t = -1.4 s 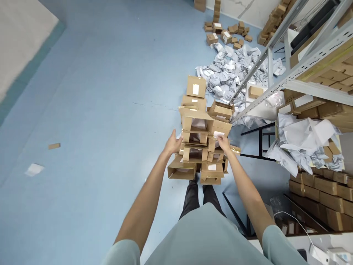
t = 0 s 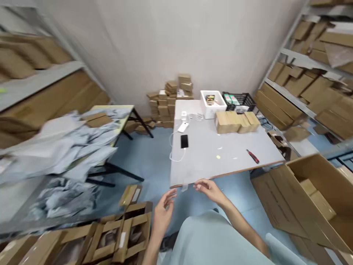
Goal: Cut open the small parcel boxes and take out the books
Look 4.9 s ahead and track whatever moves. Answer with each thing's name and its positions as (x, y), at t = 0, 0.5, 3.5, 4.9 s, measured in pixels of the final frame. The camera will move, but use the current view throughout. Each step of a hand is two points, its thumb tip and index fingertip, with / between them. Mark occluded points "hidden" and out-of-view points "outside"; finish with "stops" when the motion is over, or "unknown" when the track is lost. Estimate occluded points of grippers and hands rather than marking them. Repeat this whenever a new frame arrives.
small taped parcel box: (243, 123) (243, 123) (229, 141) (231, 148)
left hand: (173, 200)/(174, 191) (242, 171)/(243, 167) (224, 157)/(220, 155) (216, 160)/(214, 158)
right hand: (196, 185)/(192, 186) (257, 167)/(250, 169) (237, 141)/(236, 138) (241, 153)/(240, 150)

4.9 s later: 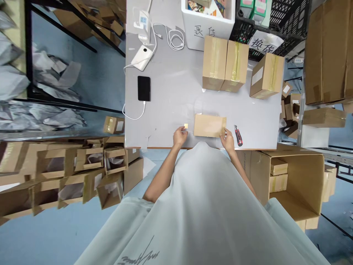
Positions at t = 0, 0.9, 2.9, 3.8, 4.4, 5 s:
small pink paper scrap: (186, 126) (186, 129) (169, 122) stops
left hand: (187, 132)/(186, 127) (186, 129)/(186, 129) (190, 126)/(189, 127) (191, 127)/(190, 125) (191, 127)/(192, 128) (192, 126)/(192, 125)

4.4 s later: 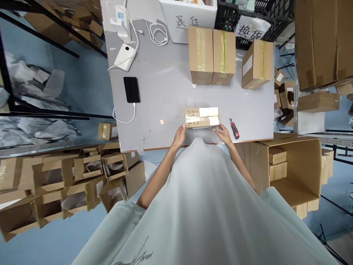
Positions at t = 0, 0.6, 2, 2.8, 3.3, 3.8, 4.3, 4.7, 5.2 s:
small taped parcel box: (202, 118) (205, 122) (198, 119) (207, 115) (199, 120) (198, 111) (201, 120) (201, 119) (200, 117)
left hand: (185, 124)/(187, 125) (185, 123)/(186, 122) (181, 120)/(182, 118) (194, 119)/(195, 116) (186, 124)/(185, 119) (185, 125)/(185, 116) unknown
right hand: (212, 128)/(215, 123) (216, 122)/(218, 118) (209, 126)/(210, 118) (216, 121)/(216, 116) (208, 123)/(209, 119) (209, 121)/(209, 120) (207, 127)/(211, 125) (210, 109)/(213, 106) (212, 122)/(212, 118)

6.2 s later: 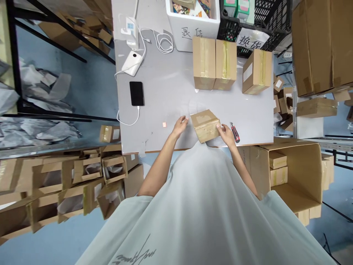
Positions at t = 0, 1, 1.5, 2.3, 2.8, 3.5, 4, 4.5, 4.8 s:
small taped parcel box: (205, 126) (199, 130) (196, 130) (196, 130) (196, 130) (196, 130) (199, 130) (199, 125) (199, 126)
parcel box with yellow tape: (204, 63) (204, 63) (204, 63) (204, 63) (213, 60) (219, 63) stops
parcel box with yellow tape: (226, 64) (226, 64) (226, 64) (226, 64) (236, 62) (241, 63) stops
parcel box with yellow tape and white label: (257, 71) (257, 71) (257, 71) (257, 71) (260, 68) (260, 65) stops
red and black utility knife: (235, 132) (235, 132) (235, 132) (235, 132) (235, 132) (235, 132) (230, 127) (220, 128) (217, 133)
left hand: (189, 118)/(188, 116) (186, 133)/(185, 132) (180, 119)/(180, 116) (194, 73)/(189, 71) (210, 72)/(203, 71) (202, 97)/(193, 94) (181, 118)/(181, 123) unknown
right hand: (216, 125)/(219, 124) (212, 125)/(214, 122) (214, 125)/(215, 123) (251, 91)/(258, 97) (257, 82)/(259, 85) (234, 117)/(237, 116) (226, 127)/(227, 127) (220, 123)/(221, 126) (218, 128)/(222, 130)

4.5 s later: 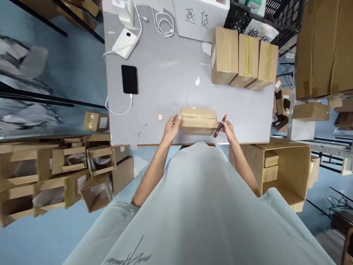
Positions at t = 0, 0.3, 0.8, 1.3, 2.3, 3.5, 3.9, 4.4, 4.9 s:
small taped parcel box: (199, 121) (198, 122) (197, 126) (197, 126) (197, 126) (190, 129) (216, 125) (215, 129) (214, 130)
red and black utility knife: (220, 126) (217, 130) (213, 123) (191, 127) (206, 126) (216, 129) (238, 122) (230, 124) (211, 138)
right hand: (220, 120)/(221, 124) (218, 125)/(222, 128) (210, 124)/(214, 121) (199, 128)/(194, 125) (209, 128)/(207, 128) (210, 128)/(211, 129) (232, 123)/(233, 125) (227, 127)/(227, 128) (212, 143)/(212, 134)

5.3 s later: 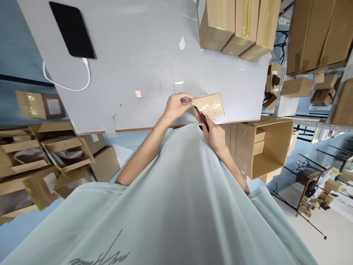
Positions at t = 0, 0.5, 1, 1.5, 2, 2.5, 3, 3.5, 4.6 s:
red and black utility knife: (202, 119) (201, 120) (200, 117) (204, 121) (199, 115) (199, 117) (211, 124) (229, 114) (224, 118)
left hand: (194, 104)/(194, 100) (195, 104)/(195, 101) (192, 101)/(192, 99) (192, 102)/(191, 100) (192, 102)/(191, 100) (192, 103)/(192, 102) (191, 100)/(192, 99) (220, 114)/(222, 107) (218, 122)/(221, 113)
right hand: (203, 124)/(203, 114) (204, 129)/(204, 117) (204, 128)/(204, 117) (207, 128)/(207, 118) (203, 123)/(203, 113) (206, 129)/(204, 119) (213, 129)/(214, 119) (230, 119)/(231, 111) (226, 129)/(226, 118)

